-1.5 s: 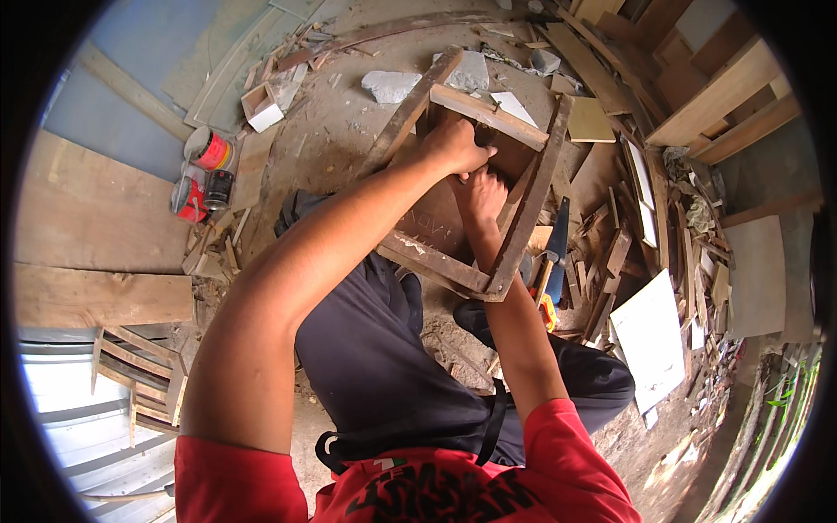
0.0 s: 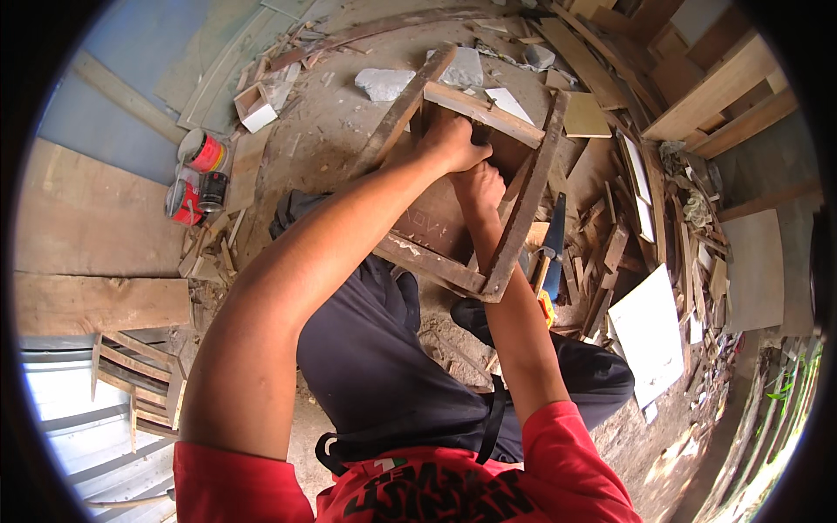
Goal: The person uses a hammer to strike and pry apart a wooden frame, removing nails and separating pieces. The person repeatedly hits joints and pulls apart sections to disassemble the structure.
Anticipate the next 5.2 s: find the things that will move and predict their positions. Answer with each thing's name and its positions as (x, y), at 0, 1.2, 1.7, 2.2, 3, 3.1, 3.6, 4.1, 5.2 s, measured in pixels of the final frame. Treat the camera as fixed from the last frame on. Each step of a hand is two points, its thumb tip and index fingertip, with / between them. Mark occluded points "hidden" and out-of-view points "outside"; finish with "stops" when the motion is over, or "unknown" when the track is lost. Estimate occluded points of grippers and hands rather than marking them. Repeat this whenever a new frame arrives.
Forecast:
claw hammer with wooden handle: (541, 273) (541, 273) (539, 278) (537, 280) (583, 248) (615, 225) (596, 97) (582, 91) (587, 65)
left hand: (491, 149)/(459, 138) (493, 152)/(462, 142) (492, 155)/(461, 140) (493, 151)/(446, 151) (482, 49)/(456, 59) (487, 73)/(453, 82) (483, 85)/(460, 99) (481, 87)/(456, 97) (484, 92)/(456, 100)
right hand: (450, 167)/(470, 173) (449, 174)/(477, 176) (539, 240)/(542, 241) (540, 276)/(558, 276) (575, 259)/(567, 264) (608, 239)/(590, 238) (616, 145)/(589, 166) (610, 132)/(595, 158) (602, 124)/(591, 153)

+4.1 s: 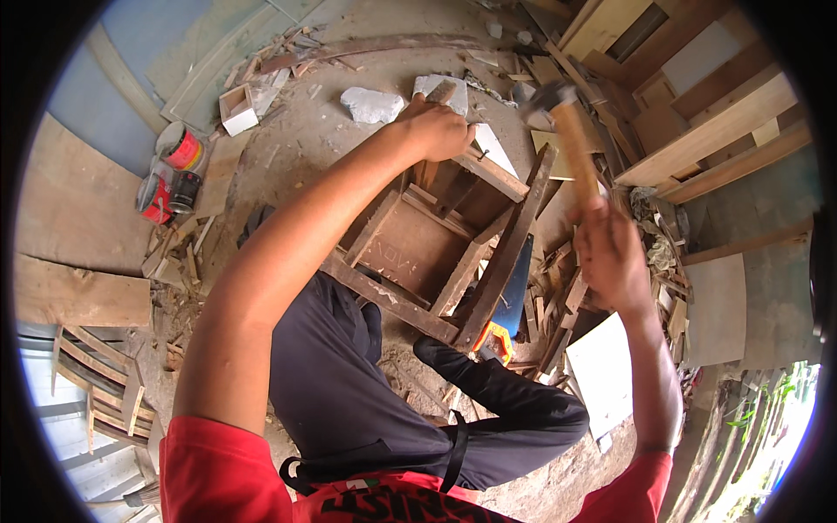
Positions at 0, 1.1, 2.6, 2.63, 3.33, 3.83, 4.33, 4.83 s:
claw hammer with wooden handle: (578, 160) (589, 138) (537, 186) (542, 174) (537, 162) (628, 139) (534, 174) (597, 140)
right hand: (596, 200)/(576, 220) (591, 194)/(574, 217) (590, 196)/(578, 226) (588, 193)/(578, 230) (571, 198)/(563, 221) (617, 188)/(590, 210) (564, 203)/(561, 236) (596, 189)/(576, 217)

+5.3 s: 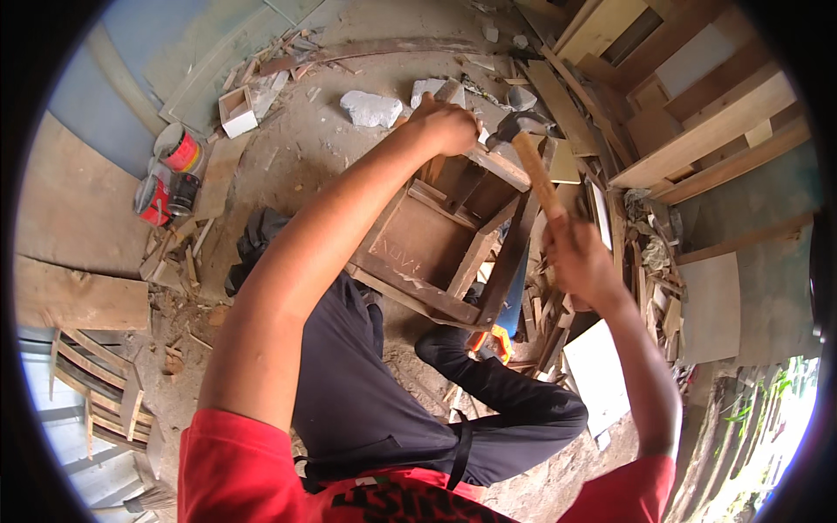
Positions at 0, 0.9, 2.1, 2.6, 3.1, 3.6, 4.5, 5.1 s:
claw hammer with wooden handle: (538, 178) (607, 139) (532, 167) (577, 153) (532, 163) (568, 151) (553, 136) (529, 337)
left hand: (474, 125)/(452, 133) (482, 125)/(458, 130) (474, 120)/(454, 127) (477, 122)/(458, 125) (470, 119)/(452, 125) (474, 112)/(450, 116) (470, 114)/(446, 117) (493, 183)/(487, 136)
right hand: (565, 203)/(557, 227) (584, 186)/(565, 218) (553, 198)/(556, 231) (558, 200)/(557, 222) (554, 200)/(556, 226) (561, 188)/(562, 214) (554, 178)/(554, 206) (519, 339)/(519, 350)

